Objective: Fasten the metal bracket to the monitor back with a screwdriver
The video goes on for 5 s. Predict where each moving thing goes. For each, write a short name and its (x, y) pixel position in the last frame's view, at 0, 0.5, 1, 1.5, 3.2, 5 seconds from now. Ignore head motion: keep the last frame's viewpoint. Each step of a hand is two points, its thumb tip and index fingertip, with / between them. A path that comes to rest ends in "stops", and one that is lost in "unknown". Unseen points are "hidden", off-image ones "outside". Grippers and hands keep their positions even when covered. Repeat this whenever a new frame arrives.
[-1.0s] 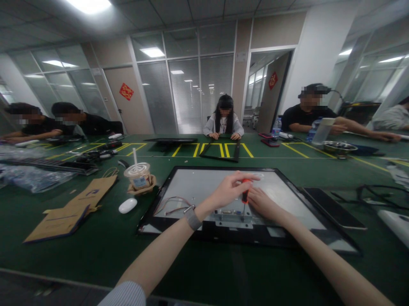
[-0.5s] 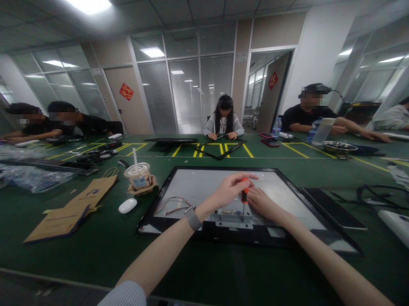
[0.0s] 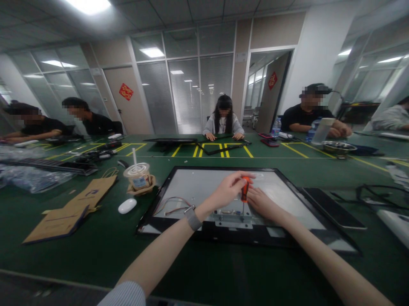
left hand: (249, 179)/(257, 178) (253, 183)/(260, 182) (253, 184)/(261, 179) (257, 188)/(258, 185) (250, 183)/(256, 180) (246, 179)/(258, 180)

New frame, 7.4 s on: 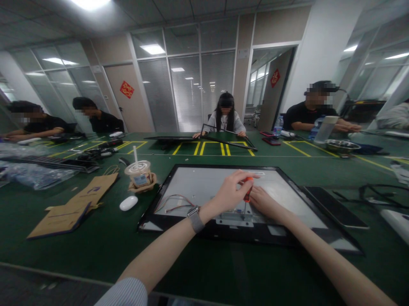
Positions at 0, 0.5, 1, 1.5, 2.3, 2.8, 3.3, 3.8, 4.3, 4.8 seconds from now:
left hand: (253, 182)/(261, 179) (254, 183)/(264, 183) (252, 182)/(260, 181) (251, 182)/(259, 181) (254, 183)/(259, 181) (252, 183)/(264, 182) (249, 179)/(260, 181) (261, 190)/(263, 189) (259, 184)/(260, 186) (251, 181)/(262, 182)

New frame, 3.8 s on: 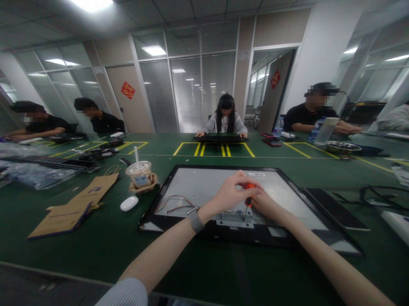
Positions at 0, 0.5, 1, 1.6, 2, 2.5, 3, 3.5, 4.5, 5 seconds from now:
orange and black screwdriver: (248, 200) (247, 199) (247, 197) (247, 197) (243, 197) (240, 195) (238, 197) (243, 200) (242, 198) (248, 196)
left hand: (261, 191)/(263, 190) (259, 185)/(261, 187) (251, 182)/(263, 183) (251, 182)/(264, 182) (249, 182)/(253, 181) (239, 179)/(243, 176) (238, 181)/(240, 177) (245, 188)/(246, 184) (239, 185)/(248, 178) (250, 195)/(257, 183)
right hand: (249, 198)/(243, 198) (249, 197)/(241, 196) (249, 198)/(241, 196) (249, 198)/(241, 196) (248, 197)/(239, 192) (252, 196)/(245, 190) (250, 196)/(245, 189) (247, 196)/(243, 186) (250, 198)/(245, 189) (251, 200)/(246, 190)

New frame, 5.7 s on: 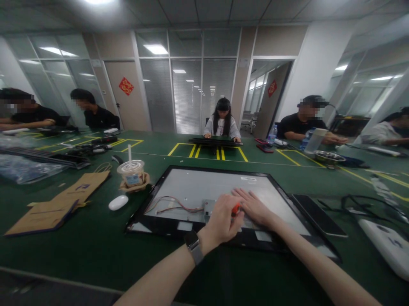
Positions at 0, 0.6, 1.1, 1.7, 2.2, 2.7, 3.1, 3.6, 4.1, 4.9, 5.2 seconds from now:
orange and black screwdriver: (236, 211) (225, 202) (225, 201) (228, 207) (227, 200) (229, 200) (227, 201) (226, 199) (228, 201) (234, 202) (231, 203)
left hand: (242, 213)/(244, 201) (225, 196)/(224, 185) (226, 198)/(224, 185) (232, 207)/(230, 190) (231, 201)/(227, 176) (230, 192)/(231, 179) (225, 184)/(230, 181) (221, 183)/(228, 181) (224, 184)/(230, 179) (234, 192)/(242, 188) (234, 190)/(236, 184)
right hand: (241, 205)/(231, 194) (236, 200)/(229, 190) (233, 186)/(237, 175) stops

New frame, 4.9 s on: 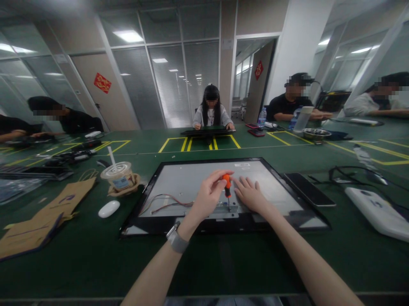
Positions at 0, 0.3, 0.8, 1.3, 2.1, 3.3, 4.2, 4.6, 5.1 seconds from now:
left hand: (227, 180)/(234, 176) (227, 179)/(229, 173) (226, 181)/(233, 173) (224, 180)/(231, 172) (221, 179)/(230, 172) stops

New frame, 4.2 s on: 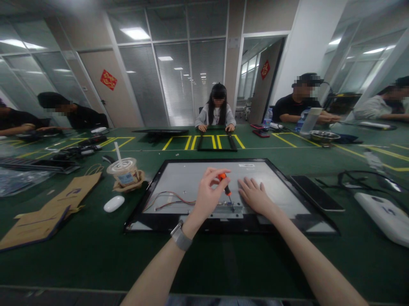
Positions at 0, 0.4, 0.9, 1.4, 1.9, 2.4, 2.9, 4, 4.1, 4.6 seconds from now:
orange and black screwdriver: (228, 191) (229, 191) (229, 192) (227, 192) (229, 192) (230, 193) (231, 195) (231, 192) (231, 192) (216, 186)
left hand: (227, 178)/(231, 172) (233, 182)/(234, 174) (229, 180)/(233, 172) (233, 184)/(232, 177) (231, 181)/(234, 173) (234, 186)/(237, 177) (239, 192)/(239, 180) (230, 187)/(236, 172) (231, 187)/(235, 172) (215, 181)/(217, 167)

